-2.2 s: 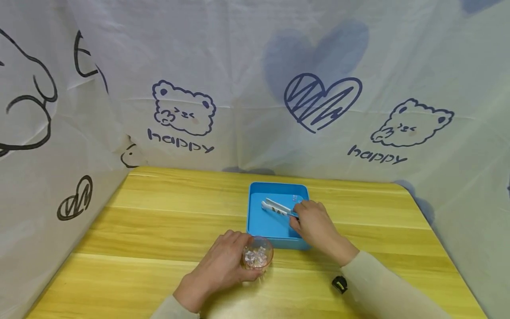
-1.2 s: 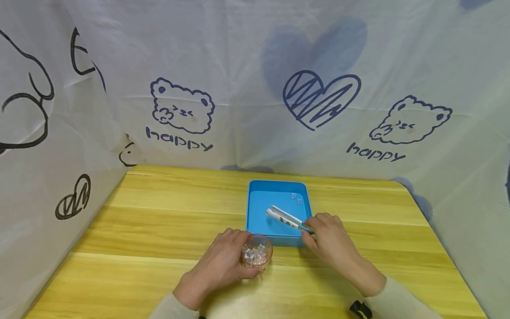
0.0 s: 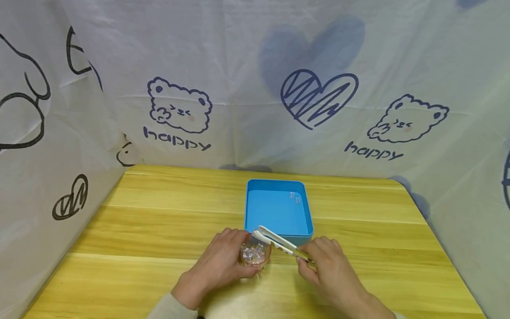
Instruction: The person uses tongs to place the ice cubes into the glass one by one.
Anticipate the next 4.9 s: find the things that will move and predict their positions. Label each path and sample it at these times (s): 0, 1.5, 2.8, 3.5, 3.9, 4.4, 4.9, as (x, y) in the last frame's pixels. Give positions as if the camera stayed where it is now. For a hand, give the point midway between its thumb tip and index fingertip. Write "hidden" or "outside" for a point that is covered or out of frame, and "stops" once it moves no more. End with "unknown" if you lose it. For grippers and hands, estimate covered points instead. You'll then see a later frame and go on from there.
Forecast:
white-tipped metal tongs: (283, 245) (282, 252) (304, 206) (300, 200) (297, 200) (293, 206) (292, 208)
clear ice cube: (292, 195) (292, 195) (292, 195) (292, 195) (290, 194) (281, 199) (278, 201)
right hand: (295, 251) (294, 258) (313, 218) (307, 211) (302, 207) (300, 213) (300, 218)

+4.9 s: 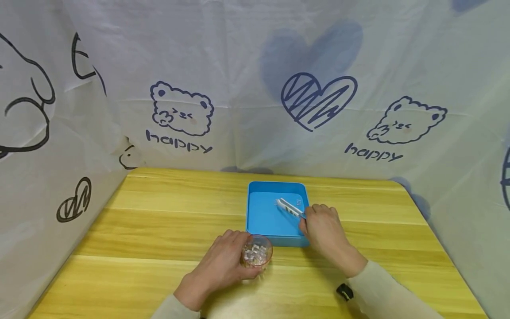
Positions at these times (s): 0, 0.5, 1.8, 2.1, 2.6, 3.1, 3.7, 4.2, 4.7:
white-tipped metal tongs: (293, 209) (294, 210) (290, 219) (285, 238) (282, 257) (280, 258) (280, 258) (281, 257) (295, 225)
clear ice cube: (279, 202) (278, 203) (269, 208) (259, 226) (254, 246) (252, 245) hidden hidden hidden
right hand: (302, 219) (303, 220) (300, 227) (296, 243) (294, 262) (292, 264) (292, 264) (292, 262) (304, 235)

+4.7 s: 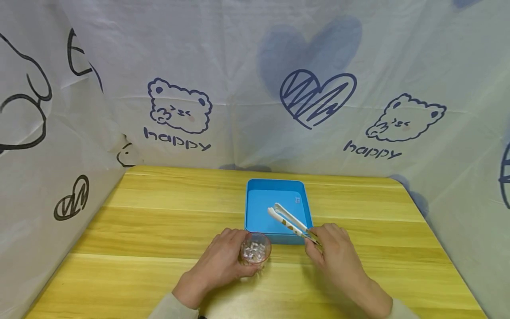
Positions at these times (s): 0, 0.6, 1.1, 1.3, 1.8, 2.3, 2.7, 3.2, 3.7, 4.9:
white-tipped metal tongs: (293, 223) (303, 212) (303, 204) (302, 201) (300, 200) (302, 198) (300, 195) (304, 205) (303, 211) (303, 211)
right hand: (303, 233) (311, 225) (311, 215) (310, 210) (305, 211) (308, 208) (305, 204) (313, 215) (313, 221) (311, 221)

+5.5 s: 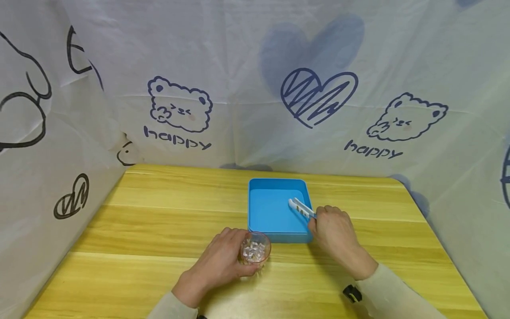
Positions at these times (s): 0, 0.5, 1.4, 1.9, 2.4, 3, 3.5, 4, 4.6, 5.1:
white-tipped metal tongs: (304, 209) (305, 212) (283, 238) (278, 253) (278, 253) (279, 253) (279, 252) (292, 239) (357, 206) (355, 211)
clear ice cube: (292, 202) (291, 203) (258, 222) (251, 239) (251, 239) hidden hidden hidden hidden hidden
right hand: (313, 221) (313, 223) (294, 245) (290, 260) (291, 260) (291, 259) (291, 260) (304, 249) (359, 220) (355, 227)

